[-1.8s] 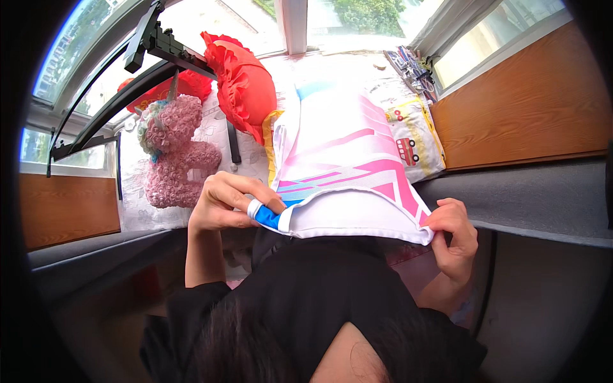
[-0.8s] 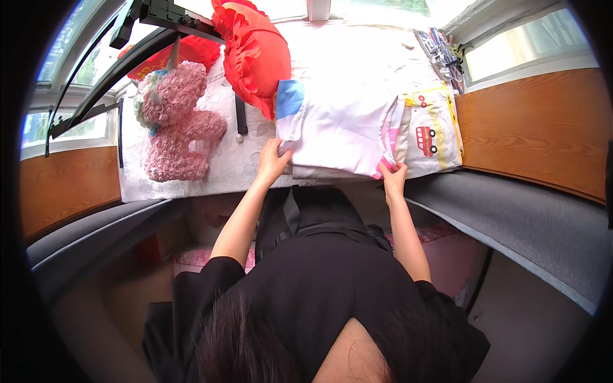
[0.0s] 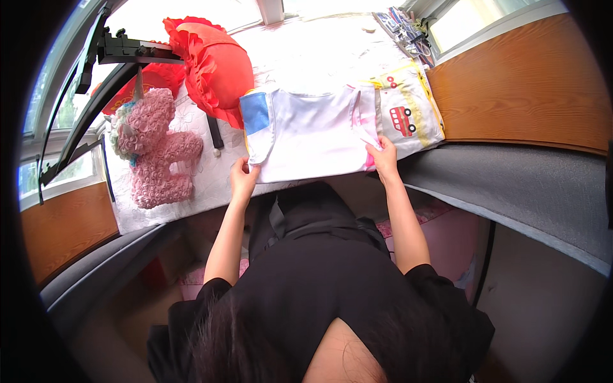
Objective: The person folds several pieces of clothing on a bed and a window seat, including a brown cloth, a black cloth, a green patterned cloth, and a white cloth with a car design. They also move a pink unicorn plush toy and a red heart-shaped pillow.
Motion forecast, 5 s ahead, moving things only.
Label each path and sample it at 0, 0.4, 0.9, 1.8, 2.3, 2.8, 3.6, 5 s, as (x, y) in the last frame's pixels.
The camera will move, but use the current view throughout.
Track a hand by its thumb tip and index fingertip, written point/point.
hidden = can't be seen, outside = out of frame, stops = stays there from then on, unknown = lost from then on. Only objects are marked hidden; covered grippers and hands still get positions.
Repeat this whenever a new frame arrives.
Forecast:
white, pink and blue tank top: (308, 134) (328, 130) (318, 122) (318, 122) hidden hidden hidden hidden
white car-print cloth with yellow trim: (407, 110) (407, 110) (409, 111) (449, 123) (318, 121) (315, 128) (259, 102) (259, 102)
folded beige garment: hidden hidden hidden (410, 100) (410, 100) (410, 100) (410, 100) (385, 125)
left hand: (259, 167)/(250, 158) (326, 142)/(328, 118) (323, 133)/(327, 112) (322, 112)/(369, 133) (267, 170)/(259, 145) (299, 132)/(294, 109) (314, 152)/(311, 129) (321, 104)/(334, 107)
right hand: (366, 147)/(371, 139) (391, 156)/(399, 158) (400, 150)/(396, 153) (503, 156)/(491, 124) (382, 151)/(376, 139) (326, 141)/(325, 124) (330, 162)/(329, 141) (417, 141)/(410, 121)

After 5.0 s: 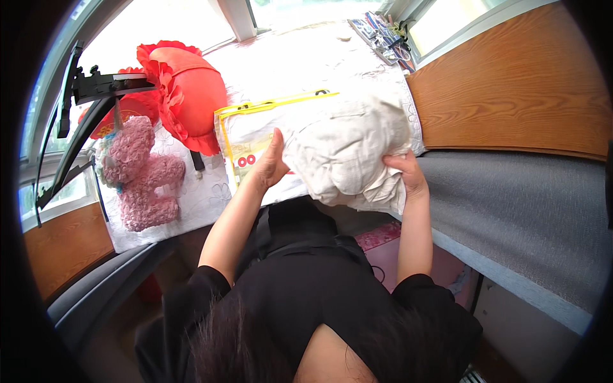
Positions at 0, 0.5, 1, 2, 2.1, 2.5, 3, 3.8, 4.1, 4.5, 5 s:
folded beige garment: (345, 148) (284, 153) (280, 152) (298, 135) stops
white floral quilted mat: (287, 69) (287, 69) (287, 69) (287, 69) (287, 69) (287, 69) (319, 77) (298, 92) stops
left hand: (283, 129)/(301, 128) (252, 169)/(255, 158) (245, 166)/(240, 156) (288, 137)/(292, 124) (313, 125)/(319, 115) (388, 122)/(391, 120) (386, 77)/(388, 77) (399, 76)/(397, 76) (389, 80)/(389, 74) (360, 103)/(359, 100) (307, 84)/(306, 78)
right hand: (388, 157)/(381, 135) (329, 96)/(335, 74) (267, 155)/(262, 135) (408, 161)/(409, 159) (413, 156)/(414, 153) (413, 142)/(419, 138) (417, 142)/(419, 135) (415, 146)/(415, 136) (397, 119)/(400, 115) (391, 113)/(394, 115) (401, 173)/(403, 164)

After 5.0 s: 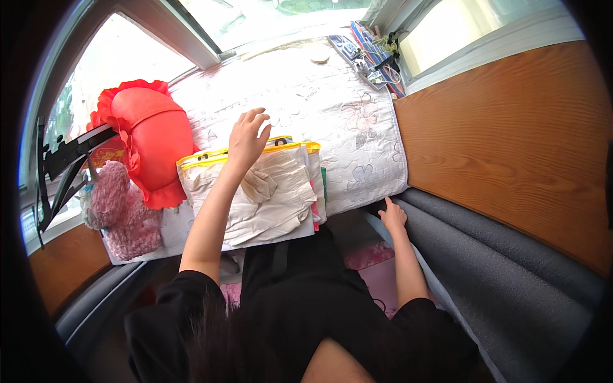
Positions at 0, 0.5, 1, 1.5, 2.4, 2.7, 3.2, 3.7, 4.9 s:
pair of translucent white tubes: (283, 46) (283, 46) (276, 50) (306, 115) (310, 115) (310, 115) (310, 115) (310, 115) (310, 106)
small round wooden lamp base: (319, 56) (319, 56) (319, 56) (319, 56) (319, 56) (319, 56) (319, 56) (319, 56) (383, 44)
white floral quilted mat: (287, 105) (287, 105) (287, 105) (287, 105) (271, 106) (268, 104) (268, 101) (273, 96) (273, 96)
left hand: (268, 128)/(268, 119) (254, 149)/(249, 141) (252, 149)/(250, 142) (220, 99)/(218, 93) (234, 66)/(233, 61) (230, 68)/(224, 69) (226, 67)/(225, 66) (252, 72)/(243, 67) (287, 121)/(293, 109)
right hand: (381, 209)/(385, 198) (332, 60)/(330, 48) (322, 35)/(319, 30) (349, 127)/(352, 121) (355, 36)/(354, 31) (356, 35)/(357, 33) (362, 33)/(363, 35) (347, 42)/(343, 35) (369, 59)/(372, 51)

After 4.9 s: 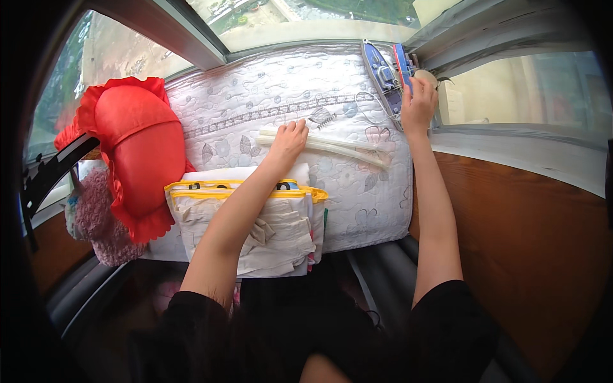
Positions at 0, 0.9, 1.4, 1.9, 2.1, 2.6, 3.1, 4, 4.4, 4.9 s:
pair of translucent white tubes: (324, 146) (418, 81) (419, 102) stops
blue and grey model ship: (383, 79) (383, 79) (379, 74) (400, 73) (396, 72) (395, 83) stops
left hand: (294, 144)/(303, 131) (268, 209)/(266, 184) (274, 212)/(271, 188) (276, 210)/(273, 187) (276, 210)/(273, 187) (304, 194)/(303, 178) (297, 124)/(301, 103) (284, 95)/(284, 75) (282, 105)/(276, 82) (287, 107)/(279, 81)
right hand: (401, 90)/(407, 81) (414, 118)/(428, 102) (383, 102)/(390, 83) (393, 96)/(391, 84) (381, 98)/(378, 84) (370, 103)/(372, 96) (343, 139)/(343, 122) (317, 155)/(315, 138) (316, 82)/(331, 65) (318, 69)/(339, 57)

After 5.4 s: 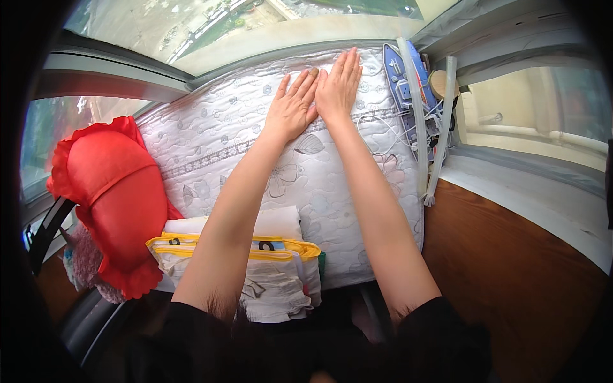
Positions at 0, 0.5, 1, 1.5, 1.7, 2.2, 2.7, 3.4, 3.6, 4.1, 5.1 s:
blue and grey model ship: (402, 91) (402, 91) (402, 91) (410, 100) (413, 99) (404, 121) stops
white floral quilted mat: (287, 163) (287, 163) (287, 163) (287, 163) (287, 163) (287, 163) (287, 163) (287, 167) (284, 155) (275, 141) (275, 141)
left hand: (320, 104)/(320, 76) (320, 101)/(320, 75) (347, 100)/(358, 82) (387, 96)/(385, 87) (393, 98)/(389, 99) (390, 138)/(394, 125) (391, 132)/(389, 107) (214, 267)/(215, 257) (214, 278)/(209, 265) unknown
right hand: (326, 70)/(354, 54) (345, 80)/(375, 73) (360, 104)/(383, 99) (348, 112)/(371, 95) (364, 118)/(391, 107) (358, 171)/(387, 161) (377, 224)/(402, 212) (403, 258)/(413, 256) (397, 256)/(407, 253) (344, 221)/(357, 204) (350, 253)/(369, 245)

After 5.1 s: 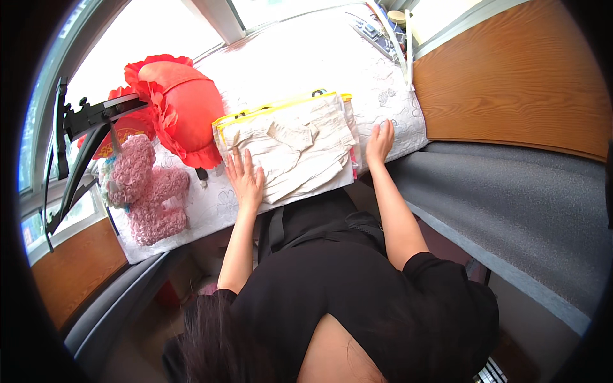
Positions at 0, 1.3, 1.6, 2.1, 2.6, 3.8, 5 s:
folded beige garment: (292, 151) (292, 151) (292, 151) (292, 151) (292, 151) (284, 154) (396, 110)
white floral quilted mat: (287, 67) (287, 67) (287, 67) (301, 72) (282, 67) stops
left hand: (259, 170)/(245, 151) (363, 145)/(372, 133) (363, 183)/(374, 174) (312, 175)/(321, 157) (297, 178)/(295, 157) (260, 179)/(251, 164) (371, 78)/(376, 57)
right hand: (369, 129)/(380, 120) (407, 148)/(420, 141) (401, 158)/(411, 151) (417, 130)/(420, 127) (390, 120)/(395, 108) (325, 145)/(345, 126) (410, 145)/(414, 142)

